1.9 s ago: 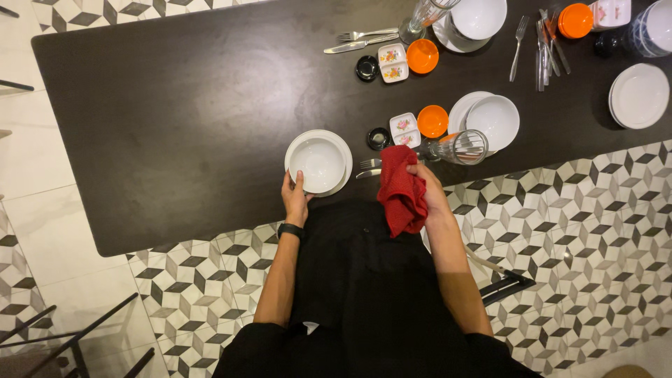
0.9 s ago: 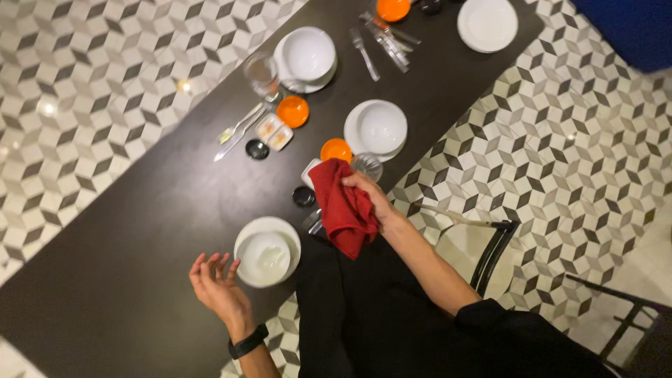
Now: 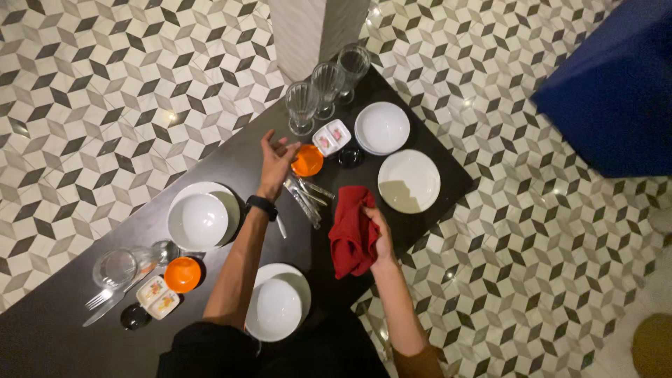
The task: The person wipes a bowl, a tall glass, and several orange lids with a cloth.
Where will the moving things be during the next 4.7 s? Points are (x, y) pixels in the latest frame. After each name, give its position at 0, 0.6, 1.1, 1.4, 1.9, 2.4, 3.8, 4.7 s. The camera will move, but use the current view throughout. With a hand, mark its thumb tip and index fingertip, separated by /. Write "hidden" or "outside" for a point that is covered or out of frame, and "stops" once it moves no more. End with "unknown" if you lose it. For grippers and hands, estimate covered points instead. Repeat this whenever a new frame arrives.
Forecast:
red cloth: (353, 231) (390, 191) (403, 175) (403, 174) (302, 276) outside outside outside
tall ribbed glass: (301, 106) (343, 75) (336, 83) (316, 112) (262, 283) outside outside outside
left hand: (296, 146)/(273, 130) (356, 91)/(325, 64) (350, 102)/(315, 68) (334, 132)/(290, 94) (212, 253)/(229, 204) outside/(115, 327) outside/(85, 364) outside/(121, 347)
right hand: (368, 209)/(353, 204) (407, 173)/(395, 167) (418, 155)/(406, 147) (424, 155)/(416, 136) (299, 298)/(276, 287) outside outside outside

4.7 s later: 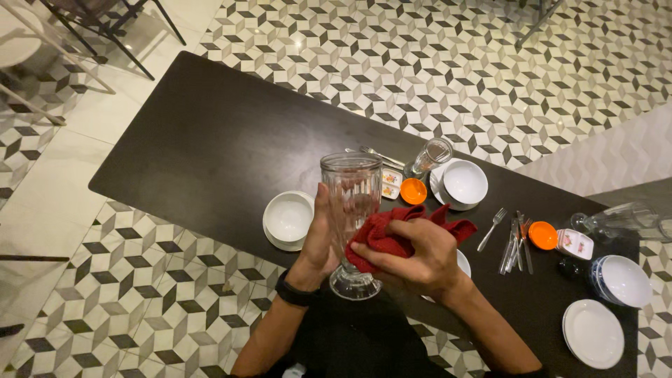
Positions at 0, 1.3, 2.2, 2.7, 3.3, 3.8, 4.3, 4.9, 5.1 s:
red cloth: (391, 235) (373, 252) (390, 194) (368, 266) (391, 234) (420, 186) (402, 190) (362, 259) (365, 265)
tall ribbed glass: (353, 220) (343, 213) (348, 224) (346, 209) (348, 223) (353, 235) (352, 231) (330, 208) (336, 209)
left hand: (317, 185)/(361, 176) (346, 197)/(342, 178) (338, 194)/(353, 184) (329, 181)/(339, 170) (335, 195)/(348, 174) (351, 215)/(357, 185) (339, 201)/(353, 182) (321, 187)/(327, 166) (326, 188)/(335, 165)
right hand: (368, 260)/(357, 249) (355, 285)/(342, 263) (367, 219)/(367, 182) (362, 295)/(340, 268) (376, 256)/(348, 255) (379, 201)/(372, 185) (375, 207)/(370, 184) (351, 292)/(330, 265) (364, 293)/(337, 274)

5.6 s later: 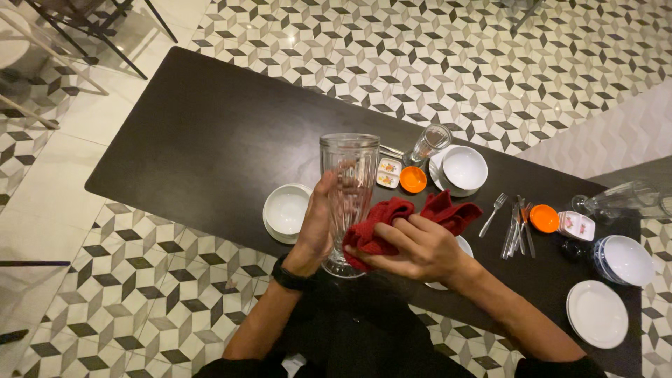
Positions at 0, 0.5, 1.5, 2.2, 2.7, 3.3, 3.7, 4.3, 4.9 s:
red cloth: (391, 225) (406, 189) (377, 253) (424, 178) (399, 196) (376, 272) (388, 252) (400, 184) (374, 229)
tall ribbed glass: (348, 202) (353, 203) (343, 193) (359, 221) (352, 215) (355, 200) (352, 213) (344, 226) (338, 207)
left hand: (327, 171)/(355, 161) (326, 174)/(353, 158) (315, 178)/(346, 157) (348, 200)/(357, 168) (340, 192)/(355, 165) (355, 197)/(350, 165) (339, 192)/(360, 174) (342, 215)/(356, 192) (333, 190)/(339, 166)
right hand: (376, 251)/(358, 251) (371, 216)/(362, 205) (373, 293)/(346, 264) (387, 200)/(383, 181) (379, 228)/(368, 193) (363, 314)/(338, 279) (374, 279)/(348, 275) (365, 203)/(369, 182) (356, 264)/(347, 228)

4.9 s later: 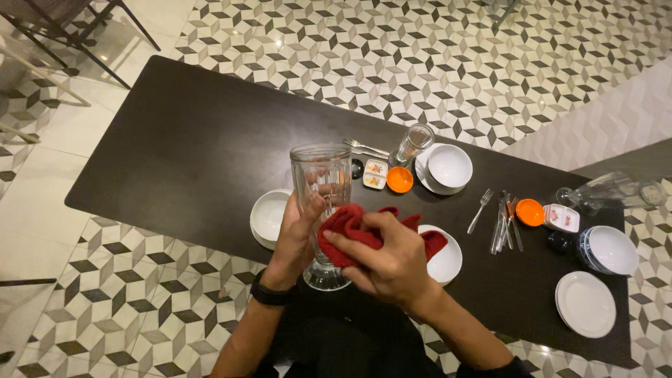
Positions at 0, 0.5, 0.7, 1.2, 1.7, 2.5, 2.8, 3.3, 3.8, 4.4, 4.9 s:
red cloth: (359, 233) (360, 269) (365, 257) (383, 212) (388, 196) (337, 271) (327, 272) (331, 241) (342, 192) (346, 174) (315, 241)
tall ribbed glass: (323, 212) (322, 206) (325, 209) (331, 230) (336, 241) (309, 209) (306, 207) (303, 205) (304, 213) (300, 201) (286, 177)
left hand: (316, 196)/(323, 171) (310, 192)/(330, 172) (307, 192)/(336, 177) (321, 207)/(326, 177) (318, 219)/(334, 195) (290, 191)/(309, 174) (280, 183)/(314, 180) (280, 176)/(315, 169) (297, 194)/(307, 172) (288, 179)/(318, 164) (260, 161)/(296, 155)
right hand: (343, 269)/(332, 234) (353, 301)/(337, 279) (353, 296)/(337, 269) (352, 232)/(342, 224) (356, 215)/(361, 190) (314, 308)/(302, 273) (306, 320)/(296, 291) (308, 260)/(290, 255) (325, 202)/(310, 196) (320, 200)/(321, 160) (289, 269)/(283, 237)

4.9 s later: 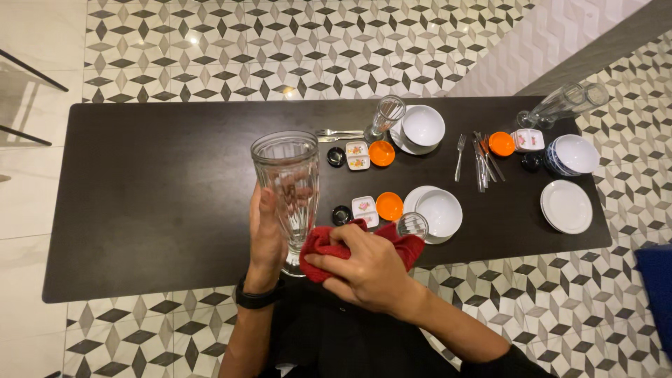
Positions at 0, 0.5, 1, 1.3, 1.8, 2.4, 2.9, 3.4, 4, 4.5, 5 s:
red cloth: (341, 250) (344, 243) (351, 214) (364, 181) (338, 226) (337, 265) (342, 239) (351, 202) (341, 213) (323, 263) (335, 237)
tall ribbed glass: (290, 197) (300, 205) (310, 216) (319, 226) (300, 207) (301, 209) (305, 210) (312, 221) (306, 214) (298, 196) (305, 204)
left hand: (262, 193)/(288, 170) (274, 195)/(302, 171) (281, 197)/(321, 183) (294, 208)/(322, 192) (276, 192)/(299, 173) (283, 200)/(303, 175) (289, 200)/(305, 175) (293, 208)/(312, 183) (286, 199)/(303, 176) (273, 185)/(295, 154) (286, 190)/(305, 169)
right hand: (326, 285)/(311, 258) (328, 280)/(316, 258) (327, 238)/(314, 226) (336, 207)/(336, 179) (322, 263)/(312, 231) (332, 305)/(321, 288) (325, 272)/(318, 255) (325, 224)/(326, 205) (320, 245)/(316, 216) (310, 306)/(300, 277) (317, 264)/(312, 248)

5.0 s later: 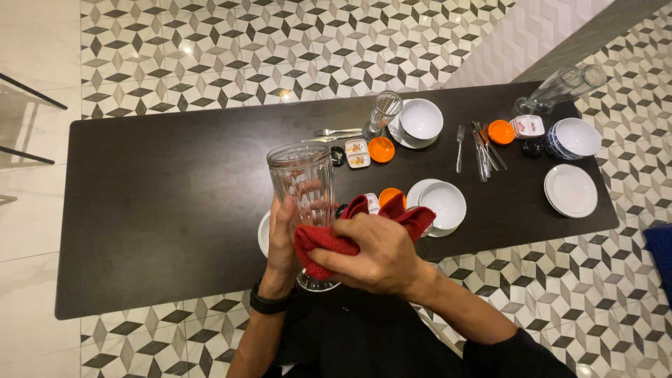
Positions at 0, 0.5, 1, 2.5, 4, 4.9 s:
red cloth: (338, 242) (371, 175) (337, 238) (337, 227) (368, 220) (427, 274)
tall ribbed glass: (306, 210) (326, 229) (297, 200) (290, 212) (317, 241) (378, 219)
left hand: (286, 198)/(303, 174) (306, 208)/(323, 187) (272, 186)/(298, 167) (281, 223)/(278, 162) (296, 243)/(298, 191) (374, 223)/(352, 173)
right hand: (322, 270)/(315, 254) (345, 195)/(350, 170) (322, 276)/(313, 244) (337, 243)/(318, 216) (346, 252)/(344, 234) (434, 308)/(421, 292)

